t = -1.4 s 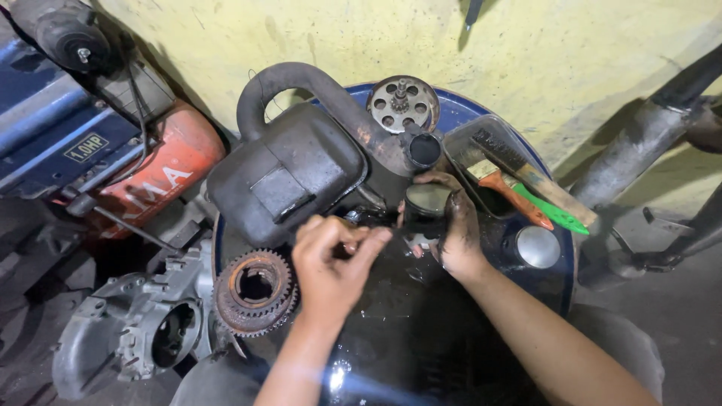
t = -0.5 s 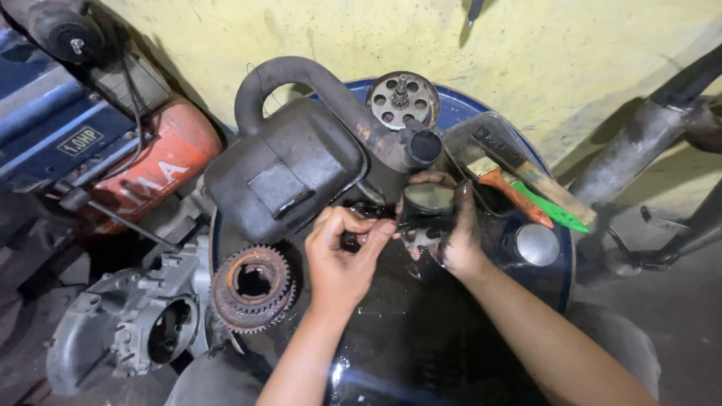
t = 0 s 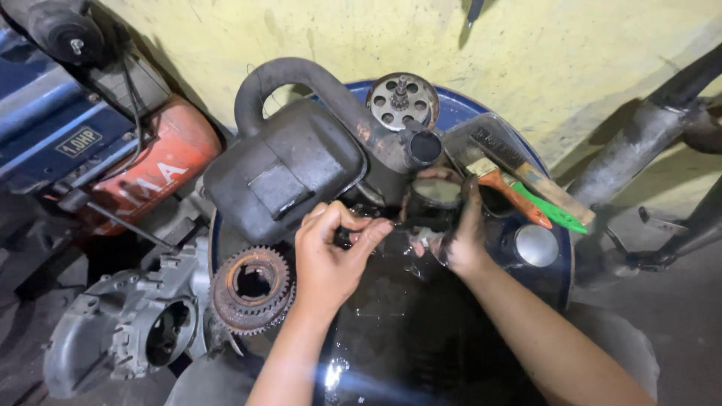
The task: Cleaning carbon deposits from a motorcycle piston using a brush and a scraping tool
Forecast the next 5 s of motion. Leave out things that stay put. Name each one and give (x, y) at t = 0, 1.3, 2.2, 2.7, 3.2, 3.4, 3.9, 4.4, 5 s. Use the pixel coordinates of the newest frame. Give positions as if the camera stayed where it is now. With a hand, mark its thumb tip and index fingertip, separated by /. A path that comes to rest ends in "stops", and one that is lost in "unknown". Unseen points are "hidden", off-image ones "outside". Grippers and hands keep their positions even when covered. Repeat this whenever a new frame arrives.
thin dark scraping blade: (406, 223) (385, 223) (403, 226) (395, 219) (390, 217) (413, 226) (396, 218) stops
left hand: (390, 224)/(359, 234) (361, 219)/(336, 234) (385, 223)/(359, 240) (375, 217)/(346, 233) (367, 214)/(336, 236) (398, 227)/(366, 244) (375, 216)/(344, 238) stops

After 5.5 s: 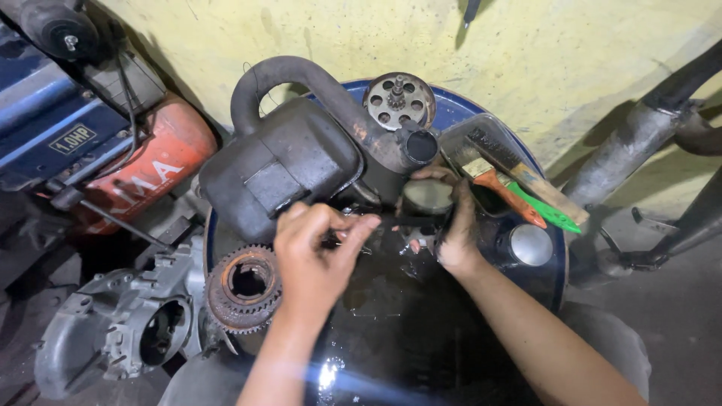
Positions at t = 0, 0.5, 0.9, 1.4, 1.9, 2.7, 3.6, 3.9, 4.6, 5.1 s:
thin dark scraping blade: (395, 221) (399, 222) (396, 219) (402, 220) (408, 226) (412, 225) (411, 225) (407, 224) (405, 222) (392, 218)
left hand: (376, 219)/(346, 237) (381, 220)/(352, 239) (375, 218)/(349, 239) (388, 218)/(359, 233) (393, 224)/(364, 242) (397, 224)/(368, 240) (394, 226)/(365, 240) (391, 222)/(364, 238) (389, 220)/(362, 238) (374, 217)/(346, 231)

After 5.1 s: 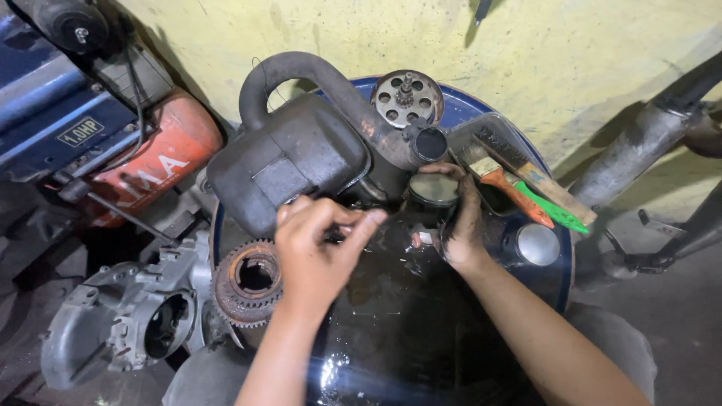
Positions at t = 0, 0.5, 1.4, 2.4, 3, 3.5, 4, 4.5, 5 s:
thin dark scraping blade: (399, 215) (390, 213) (392, 217) (381, 211) (385, 211) (383, 209) (385, 212) (404, 218) (418, 226)
left hand: (382, 214)/(353, 228) (368, 211)/(338, 225) (370, 215)/(334, 233) (359, 207)/(333, 225) (364, 206)/(338, 219) (365, 205)/(337, 213) (365, 207)/(339, 217) (387, 214)/(359, 223) (399, 218)/(373, 227)
right hand: (466, 174)/(428, 168) (460, 170)/(429, 167) (458, 185)/(435, 170) (453, 169)/(424, 167) (445, 192)/(427, 170) (419, 189)/(430, 178) (417, 196)/(429, 177) (437, 181)/(426, 179) (451, 184)/(424, 181)

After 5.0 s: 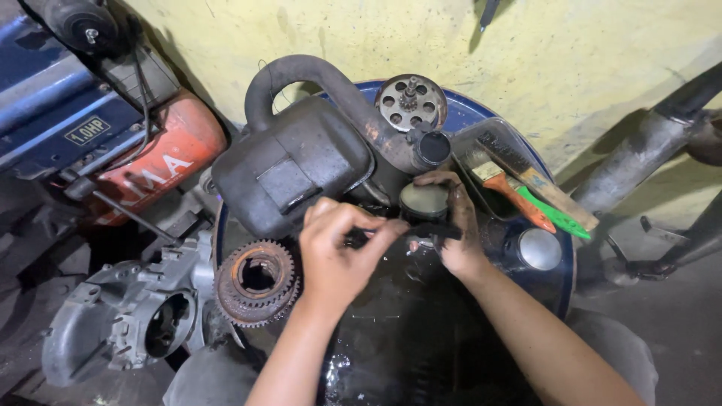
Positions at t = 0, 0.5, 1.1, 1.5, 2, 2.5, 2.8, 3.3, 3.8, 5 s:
thin dark scraping blade: (422, 229) (408, 219) (390, 207) (395, 212) (411, 221) (416, 223) (412, 222) (410, 221) (407, 216) (392, 206)
left hand: (403, 221)/(378, 229) (390, 213)/(362, 224) (368, 203)/(344, 215) (377, 206)/(347, 216) (393, 215)/(368, 223) (397, 220)/(368, 222) (394, 217)/(367, 225) (391, 218)/(363, 225) (388, 213)/(360, 223) (371, 205)/(345, 219)
right hand: (455, 188)/(428, 184) (460, 179)/(438, 180) (454, 175)/(436, 177) (431, 188)/(426, 179) (463, 176)/(435, 180) (465, 176)/(436, 180) (461, 179)/(429, 178) (436, 199)/(433, 177) (444, 178)/(429, 176) (464, 177)/(424, 174)

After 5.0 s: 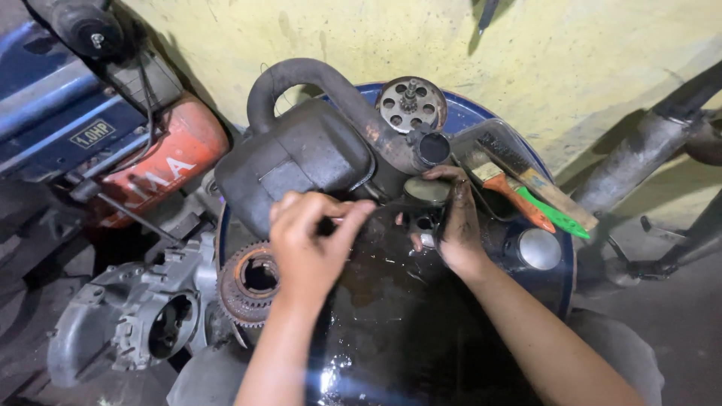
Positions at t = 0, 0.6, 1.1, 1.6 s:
thin dark scraping blade: (391, 206) (409, 218) (406, 213) (389, 208)
left hand: (371, 206)/(345, 220) (392, 216)/(364, 230) (388, 210)/(361, 225) (368, 204)/(343, 223)
right hand: (463, 178)/(423, 175) (442, 197)/(437, 174) (472, 186)/(432, 180) (468, 187)/(424, 186)

